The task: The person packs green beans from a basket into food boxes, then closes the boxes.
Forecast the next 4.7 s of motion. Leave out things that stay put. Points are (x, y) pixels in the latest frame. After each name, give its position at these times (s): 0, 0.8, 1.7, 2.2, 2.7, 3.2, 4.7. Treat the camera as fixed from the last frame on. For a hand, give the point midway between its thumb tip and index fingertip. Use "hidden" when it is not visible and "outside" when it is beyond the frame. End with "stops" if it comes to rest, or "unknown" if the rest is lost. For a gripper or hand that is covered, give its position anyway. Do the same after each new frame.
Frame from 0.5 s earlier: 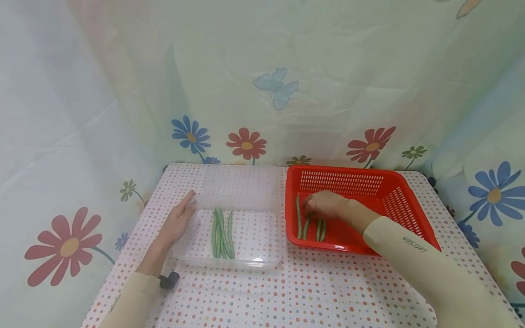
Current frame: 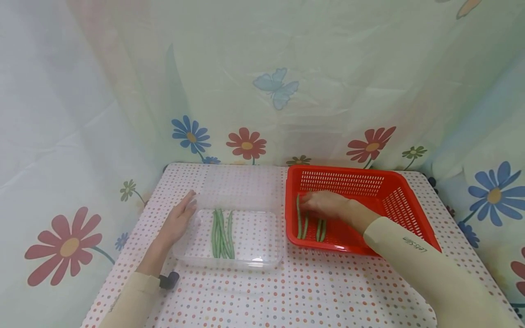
green bean: (305, 210) (301, 187) (283, 189) (282, 192) (279, 191) (267, 195) (250, 215)

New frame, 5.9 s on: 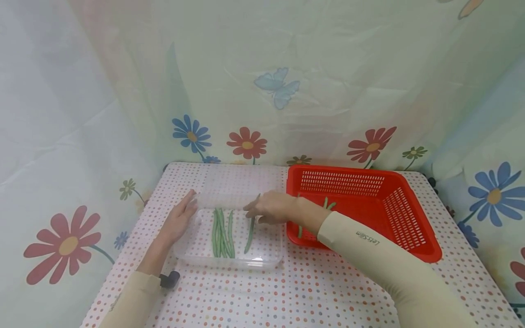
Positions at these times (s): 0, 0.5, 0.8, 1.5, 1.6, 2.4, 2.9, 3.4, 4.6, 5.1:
right hand: (263, 223) (269, 208) (272, 207) (274, 211) (273, 208) (290, 198) (307, 199) (312, 210) (314, 225) (315, 221)

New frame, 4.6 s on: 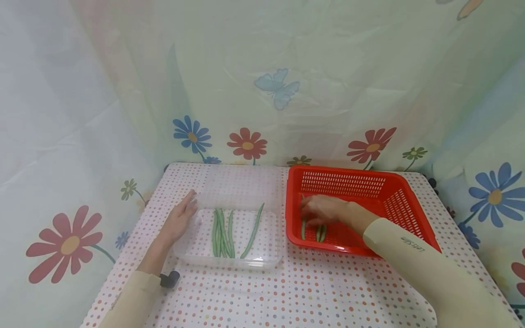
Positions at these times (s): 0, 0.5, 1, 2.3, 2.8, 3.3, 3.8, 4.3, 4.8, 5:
green bean: (304, 221) (304, 221) (303, 218) (295, 185) (293, 178) (269, 196) (253, 209) (245, 215) (245, 227) (251, 235)
right hand: (314, 225) (315, 222) (312, 220) (312, 185) (309, 178) (285, 195) (266, 211) (257, 220) (255, 229) (257, 228)

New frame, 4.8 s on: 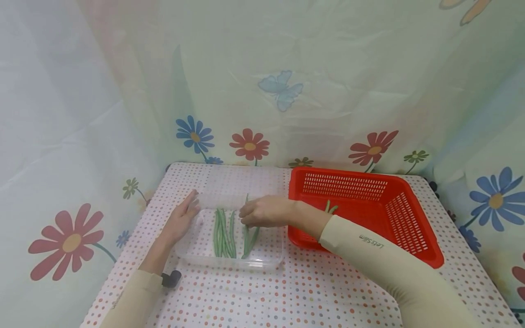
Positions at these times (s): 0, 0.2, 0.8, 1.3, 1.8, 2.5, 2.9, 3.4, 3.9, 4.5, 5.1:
green bean: (328, 205) (328, 205) (328, 205) (328, 205) (328, 205) (328, 205) (322, 226) (320, 225) (313, 222) (308, 219) (306, 197)
right hand: (258, 230) (259, 228) (275, 210) (297, 202) (318, 201) (325, 212) (329, 219) (329, 219) (325, 219) (319, 216) (318, 197)

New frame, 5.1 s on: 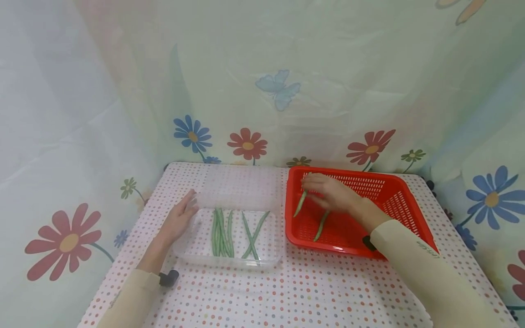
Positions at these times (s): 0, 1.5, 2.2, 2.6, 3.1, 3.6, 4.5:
green bean: (304, 196) (245, 213) (240, 225) (241, 230) (233, 233) stops
right hand: (316, 197) (256, 208) (252, 221) (252, 222) (258, 212) (293, 200) (331, 220)

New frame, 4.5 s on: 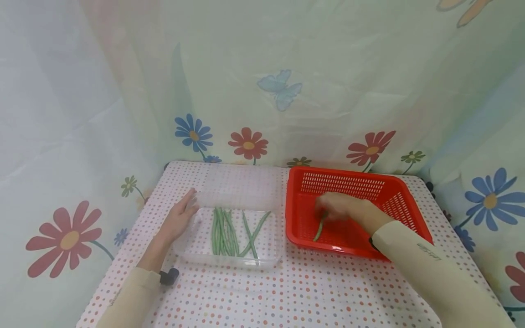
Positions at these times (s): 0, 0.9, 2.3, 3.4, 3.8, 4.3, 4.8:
green bean: (322, 222) (305, 196) (259, 234) stops
right hand: (331, 220) (314, 195) (252, 204) (277, 170) (276, 178) (274, 181) (283, 174)

